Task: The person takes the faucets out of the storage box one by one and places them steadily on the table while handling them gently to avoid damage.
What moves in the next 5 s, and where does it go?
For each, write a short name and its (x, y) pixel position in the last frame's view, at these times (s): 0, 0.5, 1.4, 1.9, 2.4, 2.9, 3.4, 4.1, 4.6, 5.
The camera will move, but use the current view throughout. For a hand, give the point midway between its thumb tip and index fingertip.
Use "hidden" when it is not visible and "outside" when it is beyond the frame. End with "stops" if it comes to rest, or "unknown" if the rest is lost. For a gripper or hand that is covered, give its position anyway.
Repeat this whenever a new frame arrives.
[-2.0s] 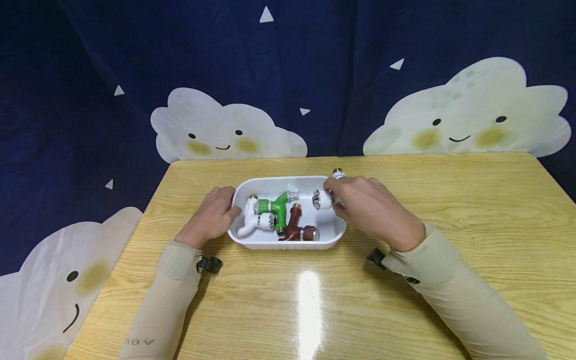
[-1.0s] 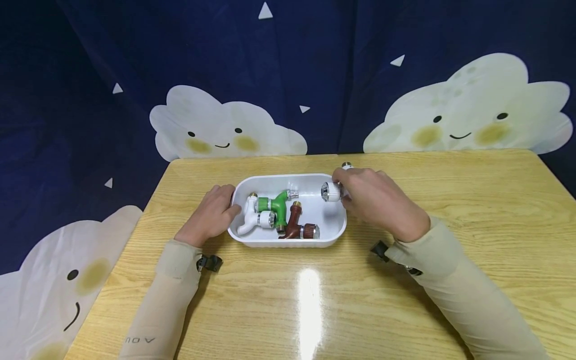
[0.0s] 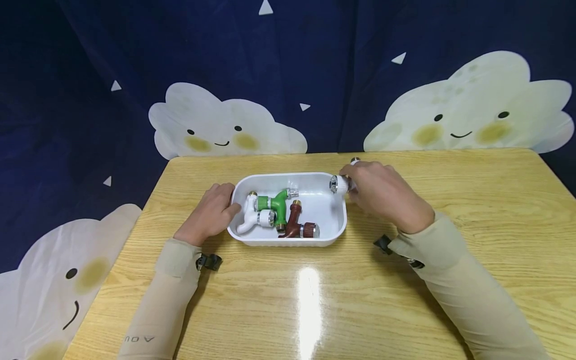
white faucet: (344, 184) (348, 183) (354, 182) (356, 182) (357, 184) (356, 190) (354, 196) (353, 200) stops
right hand: (347, 185) (352, 184) (359, 181) (361, 180) (362, 181) (360, 188) (358, 197) (357, 200) stops

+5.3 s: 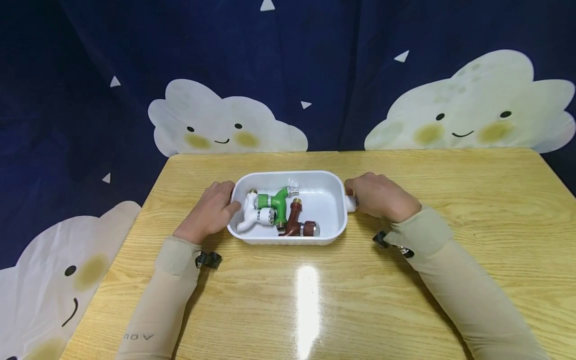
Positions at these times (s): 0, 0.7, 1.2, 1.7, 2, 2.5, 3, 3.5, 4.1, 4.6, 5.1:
right hand: (355, 204) (353, 204) (354, 206) (353, 205) (354, 204) (354, 202) (352, 199) (351, 193) (348, 191) (342, 188) (334, 193)

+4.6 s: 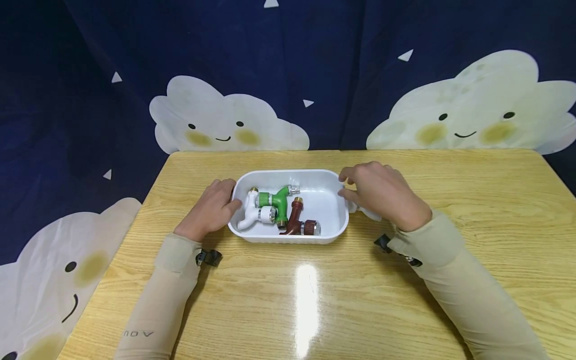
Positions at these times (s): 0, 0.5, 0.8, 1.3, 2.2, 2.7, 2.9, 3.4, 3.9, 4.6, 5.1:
right hand: (344, 188) (335, 192) (331, 196) (326, 199) (317, 209) (311, 216) (309, 218) (305, 225) (303, 225) (299, 224) (298, 225)

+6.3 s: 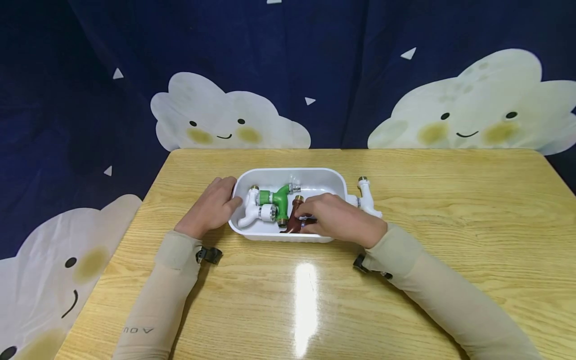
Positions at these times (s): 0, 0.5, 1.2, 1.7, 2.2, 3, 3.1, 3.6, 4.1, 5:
right hand: (300, 227) (301, 228) (304, 229) (305, 229) (307, 229) (308, 228) stops

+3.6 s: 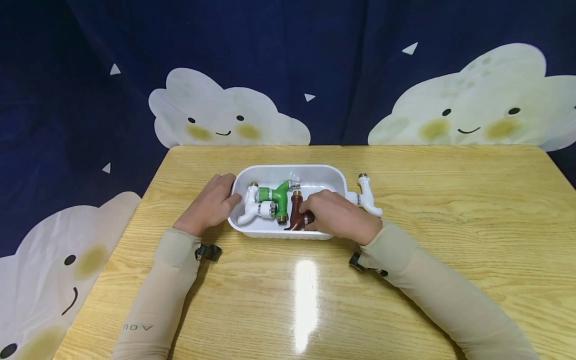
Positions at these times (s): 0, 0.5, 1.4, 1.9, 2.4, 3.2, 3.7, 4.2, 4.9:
right hand: (307, 227) (307, 226) (311, 226) (312, 223) (310, 222) (308, 217) (308, 214) stops

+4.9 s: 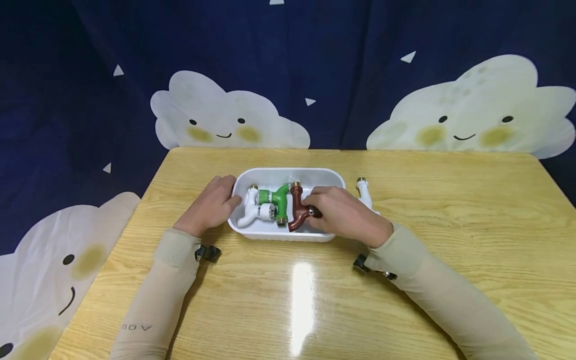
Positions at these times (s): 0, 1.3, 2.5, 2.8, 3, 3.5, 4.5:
reddish-brown faucet: (300, 210) (306, 209) (312, 207) (313, 206) (314, 205) (318, 202) (326, 203)
right hand: (309, 214) (313, 213) (320, 210) (321, 210) (322, 209) (326, 206) (337, 204)

